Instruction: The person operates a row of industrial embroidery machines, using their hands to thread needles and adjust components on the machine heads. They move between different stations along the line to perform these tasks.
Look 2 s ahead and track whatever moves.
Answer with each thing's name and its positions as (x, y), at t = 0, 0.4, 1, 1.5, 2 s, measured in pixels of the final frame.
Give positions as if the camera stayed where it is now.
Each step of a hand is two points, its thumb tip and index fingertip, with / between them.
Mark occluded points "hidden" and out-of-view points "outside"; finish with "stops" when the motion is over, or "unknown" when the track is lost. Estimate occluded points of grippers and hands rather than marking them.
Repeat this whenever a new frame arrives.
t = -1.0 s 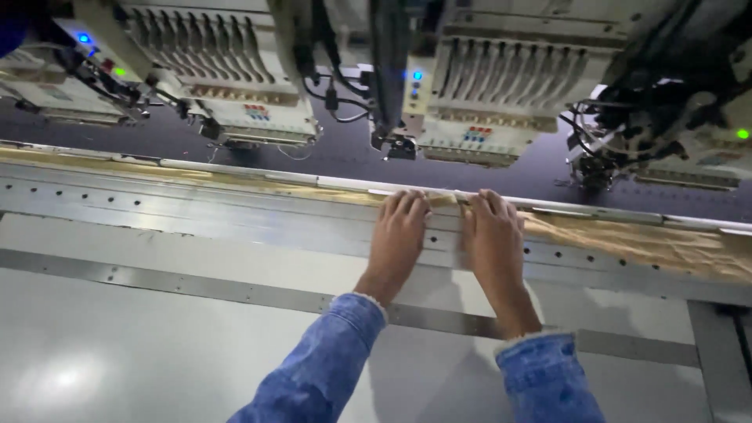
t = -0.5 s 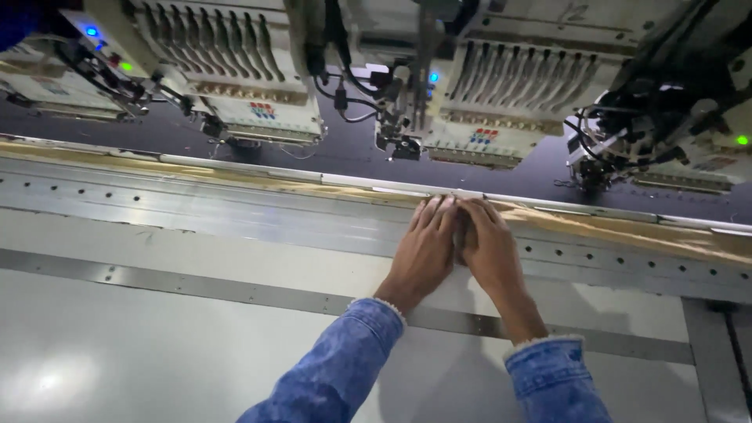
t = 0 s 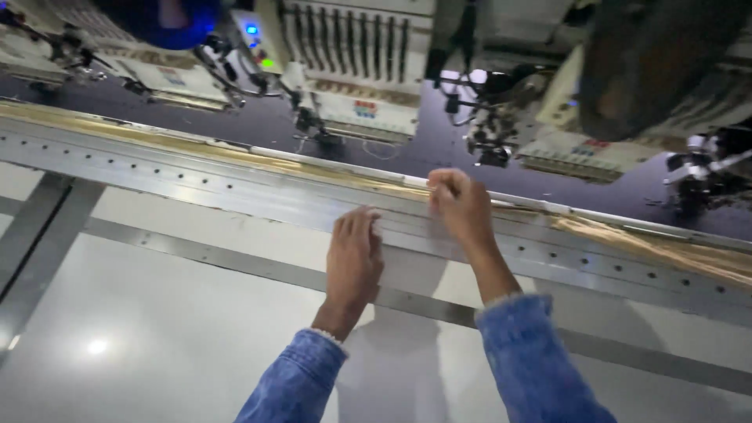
left hand: (375, 238)/(381, 219) (407, 188)/(412, 185) (409, 183)/(412, 174) (398, 180)/(403, 179) (396, 186)/(400, 184)
right hand: (442, 189)/(433, 181) (443, 166)/(446, 159) (459, 172)/(473, 162) (440, 166)/(445, 163) (445, 165)/(445, 167)

